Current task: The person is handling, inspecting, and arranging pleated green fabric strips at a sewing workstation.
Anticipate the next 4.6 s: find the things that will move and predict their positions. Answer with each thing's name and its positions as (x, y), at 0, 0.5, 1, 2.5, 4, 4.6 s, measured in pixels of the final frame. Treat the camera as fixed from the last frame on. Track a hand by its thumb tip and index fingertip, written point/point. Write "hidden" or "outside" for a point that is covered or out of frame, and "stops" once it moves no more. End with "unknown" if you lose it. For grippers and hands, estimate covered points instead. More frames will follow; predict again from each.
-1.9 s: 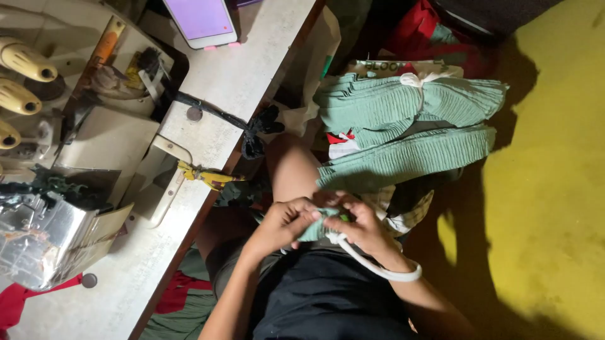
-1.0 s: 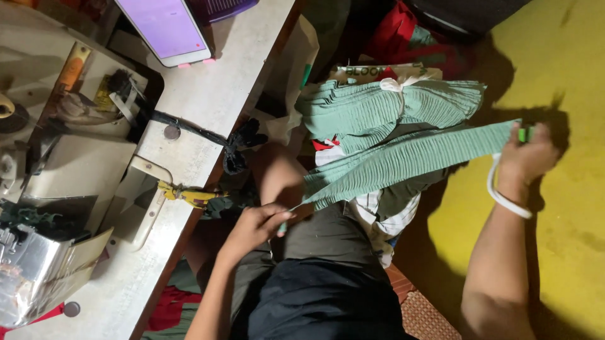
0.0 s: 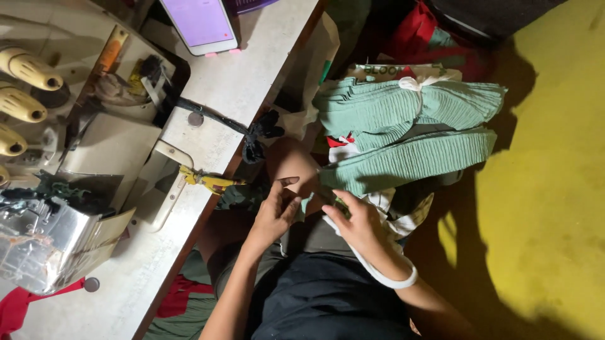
green-handled thread snips: (338, 205) (395, 205) hidden hidden (601, 148) (511, 131)
pleated green fabric strip: (304, 203) (344, 210) (466, 186) (415, 155) (415, 155) hidden
pleated green fabric strip: hidden hidden hidden (280, 205) (448, 173) (404, 154)
left hand: (302, 200)/(300, 188) (332, 229)/(327, 217) (242, 235)/(245, 227) (265, 222)/(264, 225) (264, 229)/(263, 233) (280, 197)/(281, 202)
right hand: (322, 210)/(327, 196) (379, 203)/(382, 199) outside (383, 181)/(392, 173) (581, 134)/(599, 140) (487, 123)/(523, 128)

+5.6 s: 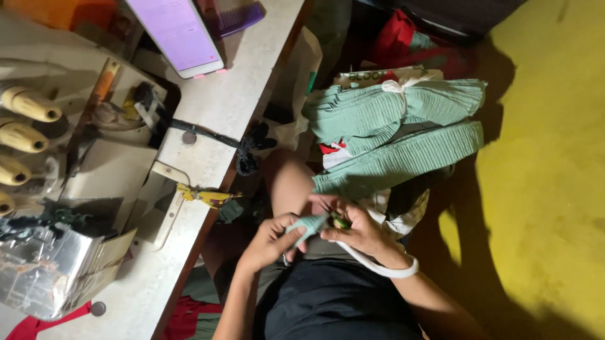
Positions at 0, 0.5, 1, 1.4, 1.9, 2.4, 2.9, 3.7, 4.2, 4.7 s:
green-handled thread snips: (337, 219) (432, 159) (503, 113) (465, 133) (327, 200) (359, 218) outside (419, 184) (327, 199) (393, 207)
pleated green fabric strip: (308, 225) (459, 211) (399, 144) (395, 147) (403, 152) (403, 152) (403, 152) hidden hidden hidden
pleated green fabric strip: hidden (276, 234) (280, 192) (288, 196) (298, 203) (321, 228) (442, 174) (404, 152) stops
left hand: (302, 229)/(301, 235) (268, 235)/(264, 244) (270, 204)/(270, 209) (282, 205)/(283, 211) (293, 214)/(287, 224) (313, 234)/(314, 239) (265, 231)/(264, 236) (299, 203)/(297, 211) (301, 206)/(297, 217) (319, 237)/(325, 247)
right hand: (321, 231)/(321, 202) outside/(570, 203) (491, 109)/(511, 113) (438, 134)/(461, 120) (328, 209)/(328, 195) (339, 227)/(343, 221) (604, 134)/(596, 150) (384, 182)/(386, 164) (327, 208)/(330, 194) (365, 214)/(370, 211)

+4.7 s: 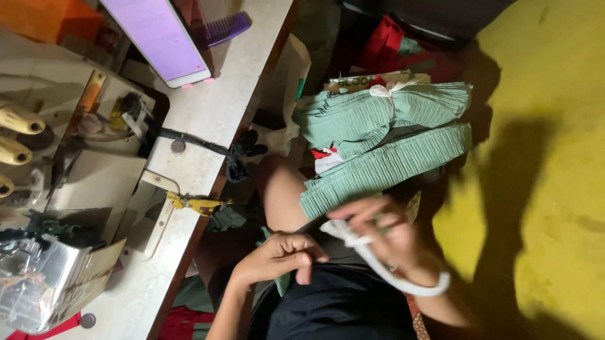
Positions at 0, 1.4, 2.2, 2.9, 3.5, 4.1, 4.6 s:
green-handled thread snips: (382, 222) (343, 188) (264, 232) hidden hidden (578, 240) (417, 208)
pleated green fabric strip: hidden hidden hidden hidden hidden (412, 230) (344, 216)
left hand: (311, 253)/(318, 263) (255, 290)/(258, 277) (140, 332)/(80, 339) (136, 324)/(68, 335) (127, 323)/(70, 330) (313, 261)/(315, 262) (288, 247)/(282, 245)
right hand: (354, 229)/(359, 227) (329, 192)/(327, 185) (258, 216)/(255, 218) (246, 201)/(255, 187) (240, 207)/(243, 205) (510, 220)/(528, 211) (403, 210)/(403, 195)

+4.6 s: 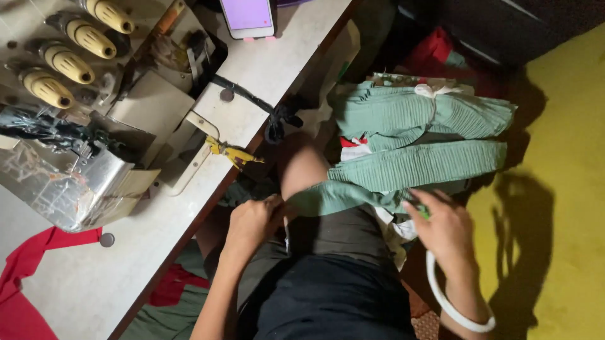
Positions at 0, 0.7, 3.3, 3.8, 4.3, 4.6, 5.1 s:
green-handled thread snips: (418, 207) (345, 216) hidden hidden hidden hidden hidden
pleated green fabric strip: (345, 196) (302, 213) hidden hidden (406, 206) stops
pleated green fabric strip: hidden hidden (387, 315) (360, 272) (321, 210) stops
left hand: (283, 212)/(278, 209) (229, 229)/(235, 235) outside (189, 287)/(187, 275) (135, 262)/(103, 249) (136, 261)/(81, 253) (113, 248)/(64, 240)
right hand: (404, 205)/(408, 192) (335, 226)/(334, 190) unknown

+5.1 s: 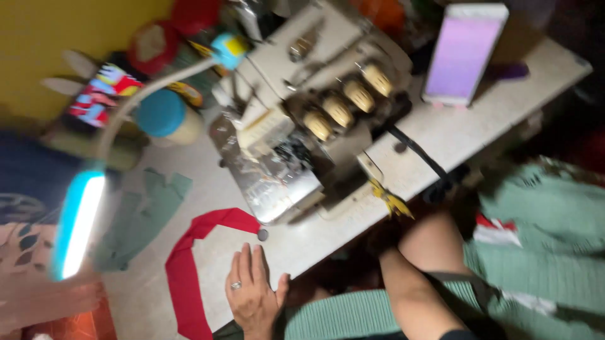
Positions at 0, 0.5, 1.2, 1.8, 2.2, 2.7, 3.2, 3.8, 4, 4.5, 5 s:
green-handled thread snips: hidden hidden hidden hidden outside outside outside (523, 316) (497, 306) outside outside
pleated green fabric strip: hidden hidden outside (444, 338) (543, 334) (564, 287) (570, 294) (590, 307) stops
pleated green fabric strip: hidden hidden hidden hidden (452, 326) (434, 276) (451, 283) (478, 300) (476, 310) outside outside
left hand: (286, 269)/(257, 246) (295, 265)/(269, 244) outside outside (428, 297)/(427, 311) (423, 266)/(418, 270) (439, 271)/(436, 277) (484, 286)/(472, 289) (483, 294)/(470, 299) (528, 332)/(506, 335) (415, 271)/(413, 280)
right hand: (370, 224)/(388, 206) (397, 234)/(398, 230) outside outside outside outside outside (520, 327)/(531, 309) (493, 315)/(506, 304) outside/(507, 313) outside

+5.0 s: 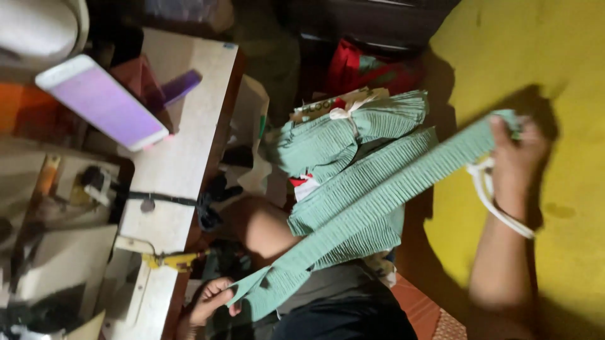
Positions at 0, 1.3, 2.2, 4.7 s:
green-handled thread snips: (519, 126) (308, 260) hidden hidden
pleated green fabric strip: (397, 184) (360, 192) (360, 192) hidden
pleated green fabric strip: hidden (271, 292) (404, 229) (355, 183)
left hand: (231, 292)/(237, 297) (265, 277)/(268, 292) (253, 301)/(254, 303) (237, 285)/(239, 288)
right hand: (495, 124)/(507, 122) (307, 267)/(307, 249) (549, 202)/(538, 205) (515, 140)/(520, 127)

